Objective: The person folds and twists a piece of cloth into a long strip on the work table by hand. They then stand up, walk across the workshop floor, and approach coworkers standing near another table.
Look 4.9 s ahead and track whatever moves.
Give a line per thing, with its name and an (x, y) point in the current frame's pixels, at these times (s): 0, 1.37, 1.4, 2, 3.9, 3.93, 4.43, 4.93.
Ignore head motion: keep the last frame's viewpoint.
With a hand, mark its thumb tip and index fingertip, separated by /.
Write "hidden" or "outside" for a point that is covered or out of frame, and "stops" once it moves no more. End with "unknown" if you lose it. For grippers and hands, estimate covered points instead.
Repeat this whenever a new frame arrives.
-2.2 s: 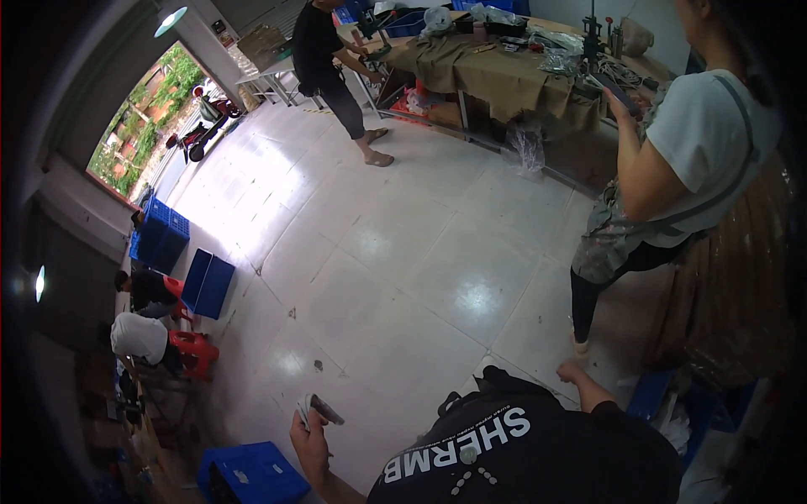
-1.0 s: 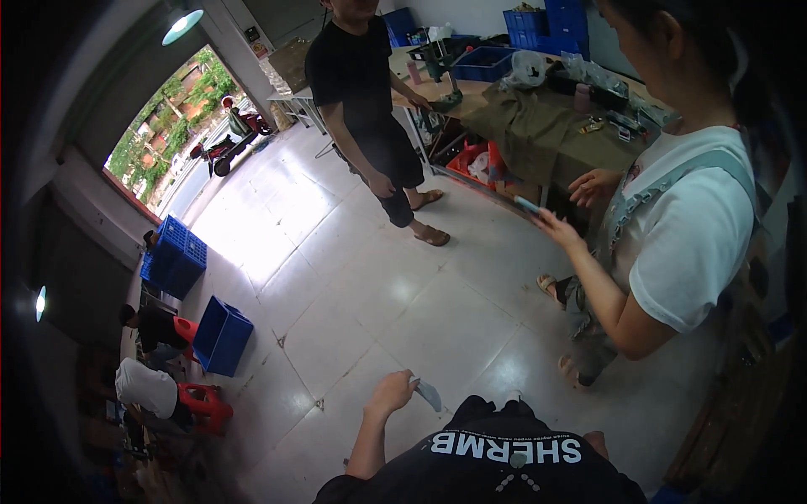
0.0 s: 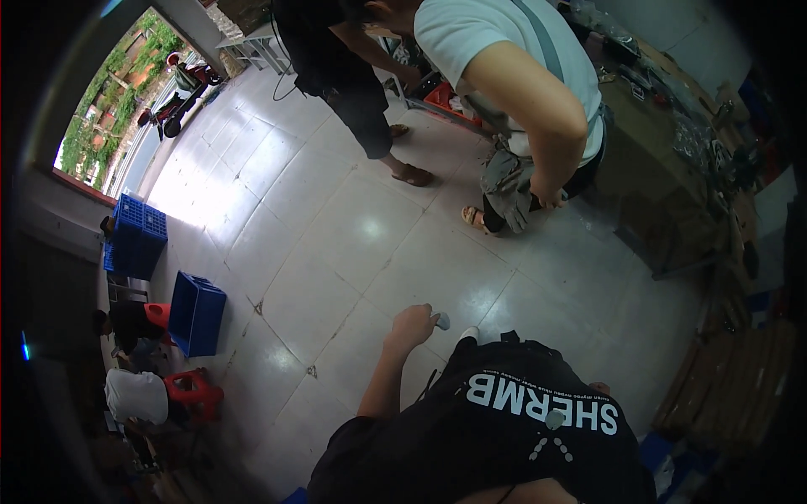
gray smartphone: (440, 321) (441, 335) (442, 335) (445, 335) (457, 339) (457, 340) (455, 342) hidden
left hand: (436, 316)/(427, 317) (439, 331)/(429, 333) (439, 331)/(429, 333) (447, 332)/(437, 336) (453, 332)/(441, 331) (454, 332)/(441, 331) (460, 337)/(446, 335) unknown
right hand: (591, 384)/(590, 389) (600, 376)/(598, 379) (600, 375)/(598, 378) (601, 371)/(598, 374) (582, 384)/(580, 388) (582, 384)/(580, 388) (584, 377)/(583, 383) (581, 375)/(581, 380)

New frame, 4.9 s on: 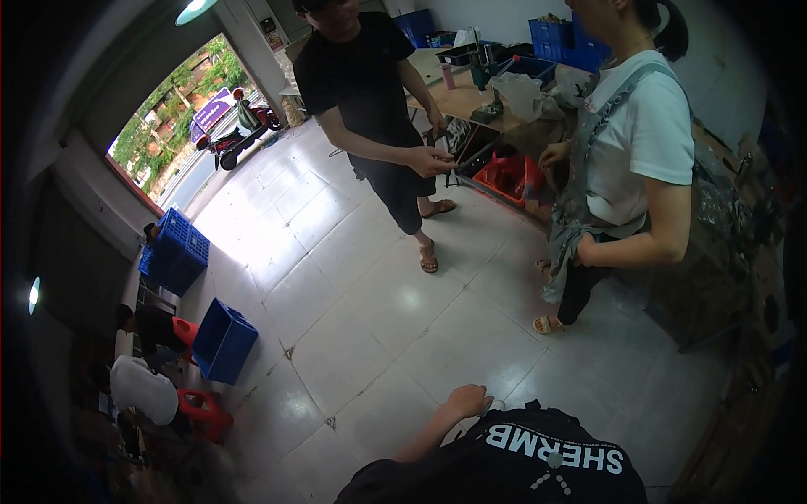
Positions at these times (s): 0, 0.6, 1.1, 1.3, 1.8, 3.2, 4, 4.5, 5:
gray smartphone: hidden hidden hidden hidden (486, 358) (510, 392) stops
right hand: (599, 448)/(598, 453) (599, 446)/(597, 450) (593, 444)/(592, 449) (586, 440)/(584, 444) (579, 425)/(578, 429) (581, 429)/(577, 433) (582, 446)/(580, 450) stops

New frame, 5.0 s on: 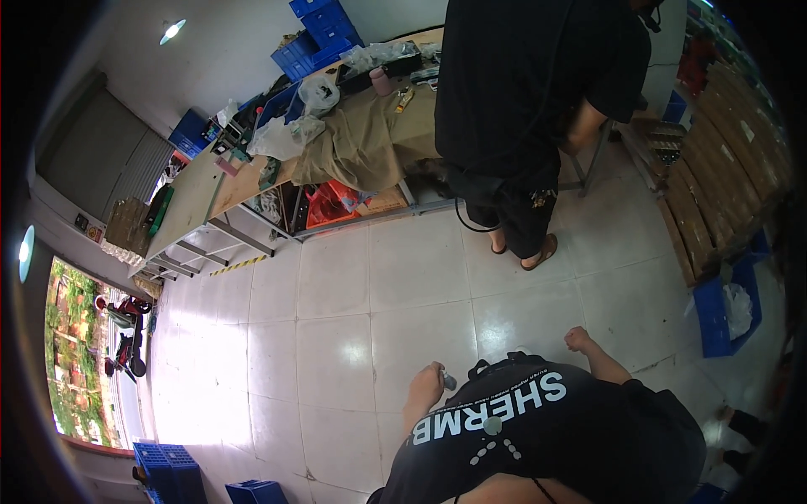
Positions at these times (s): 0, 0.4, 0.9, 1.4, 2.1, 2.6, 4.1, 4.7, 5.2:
gray smartphone: (448, 381) (450, 379) (496, 330) (583, 285) hidden hidden hidden hidden hidden
left hand: (439, 372)/(440, 369) (444, 371)/(444, 368) (487, 327)/(488, 325) (572, 278)/(572, 277) (626, 189)/(621, 192) (646, 176)/(638, 175) (661, 160)/(656, 165) (655, 154)/(650, 158) (653, 154)/(648, 158)
right hand: (567, 340)/(568, 345) (568, 343)/(568, 346) (586, 392)/(589, 391) (638, 327)/(635, 328) (663, 300)/(662, 300) (686, 216)/(685, 216) (651, 125)/(646, 115) stops

